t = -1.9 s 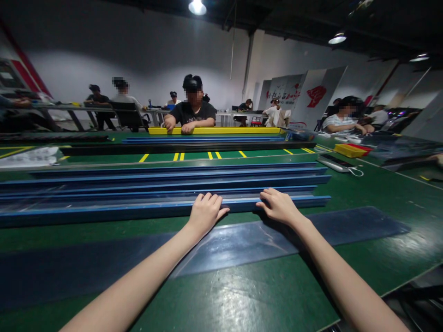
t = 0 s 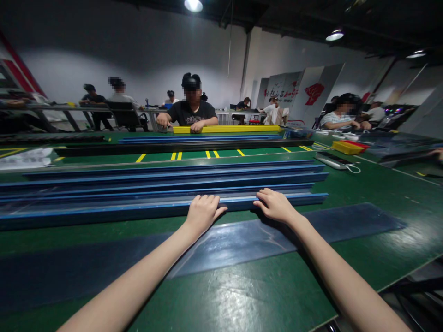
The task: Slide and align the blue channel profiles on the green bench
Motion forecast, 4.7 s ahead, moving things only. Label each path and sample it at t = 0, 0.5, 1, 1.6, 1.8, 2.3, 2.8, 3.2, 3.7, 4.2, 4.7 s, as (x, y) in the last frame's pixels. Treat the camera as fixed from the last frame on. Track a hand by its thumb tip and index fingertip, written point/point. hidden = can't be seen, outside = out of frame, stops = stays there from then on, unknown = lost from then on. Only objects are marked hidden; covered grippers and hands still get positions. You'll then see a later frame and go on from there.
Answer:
long blue channel profile: (147, 209) (148, 209) (147, 209) (147, 209) (148, 209) (147, 209) (162, 207) stops
right hand: (256, 202)/(259, 204) (255, 202)/(259, 204) (256, 201)/(259, 202) (257, 200)/(261, 200) (250, 203)/(254, 202) (243, 202)/(249, 202) (262, 200)/(266, 199) (243, 203)/(251, 202) stops

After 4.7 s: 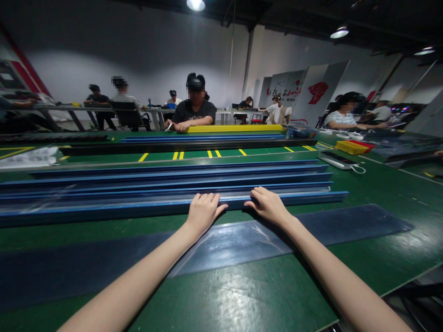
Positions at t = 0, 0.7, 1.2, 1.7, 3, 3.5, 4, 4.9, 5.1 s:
long blue channel profile: (163, 207) (164, 207) (163, 207) (164, 206) (164, 207) (163, 207) (173, 205) stops
right hand: (245, 203)/(253, 202) (245, 203)/(253, 202) (245, 203)/(253, 202) (245, 203)/(253, 202) (246, 202)/(253, 202) (248, 201)/(255, 202) (266, 199)/(271, 199) (251, 202)/(255, 201) (251, 201)/(254, 202)

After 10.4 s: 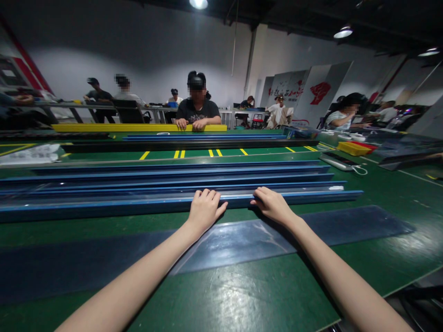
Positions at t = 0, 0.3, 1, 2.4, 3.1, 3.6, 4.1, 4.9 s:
long blue channel profile: (175, 205) (175, 205) (175, 204) (172, 203) (169, 203) (171, 203) (188, 201) (188, 203)
left hand: (226, 203)/(218, 199) (226, 203)/(218, 199) (226, 203)/(217, 200) (225, 202)/(217, 200) (212, 205)/(202, 202) stops
right hand: (253, 200)/(255, 202) (252, 201)/(255, 202) (252, 201)/(255, 202) (231, 199)/(237, 201) (227, 203)/(230, 200) (229, 201)/(231, 201) (249, 199)/(250, 199) (241, 202)/(246, 202)

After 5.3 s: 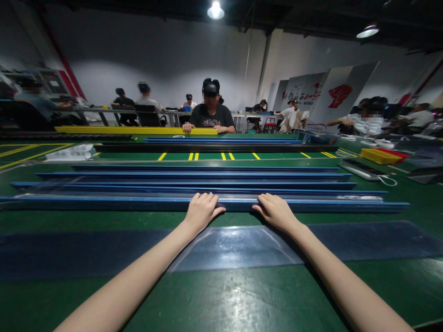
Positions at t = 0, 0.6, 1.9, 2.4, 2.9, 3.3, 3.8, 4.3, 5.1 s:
long blue channel profile: (201, 204) (201, 204) (201, 203) (200, 203) (200, 203) (214, 203) (214, 202) (216, 202) (223, 203)
right hand: (254, 206)/(259, 207) (254, 206)/(259, 207) (254, 206)/(259, 206) (255, 204)/(259, 204) (256, 204)/(259, 204) (274, 203)/(276, 204) (253, 205)/(259, 202) (258, 202)/(263, 204) (263, 204)/(267, 204)

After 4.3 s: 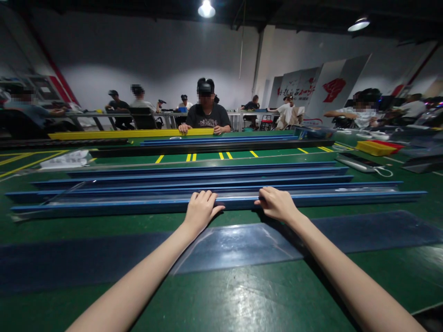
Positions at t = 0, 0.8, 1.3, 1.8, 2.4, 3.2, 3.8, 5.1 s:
long blue channel profile: (215, 202) (223, 203) (222, 203) (222, 203) (223, 203) (223, 203) (223, 203) (256, 200)
right hand: (257, 200)/(262, 201) (263, 202)/(266, 202) (263, 202)/(267, 202) (262, 202)/(267, 202) (262, 202)/(267, 202) (263, 201)/(267, 202) (250, 204)/(253, 202) (264, 202)/(266, 201)

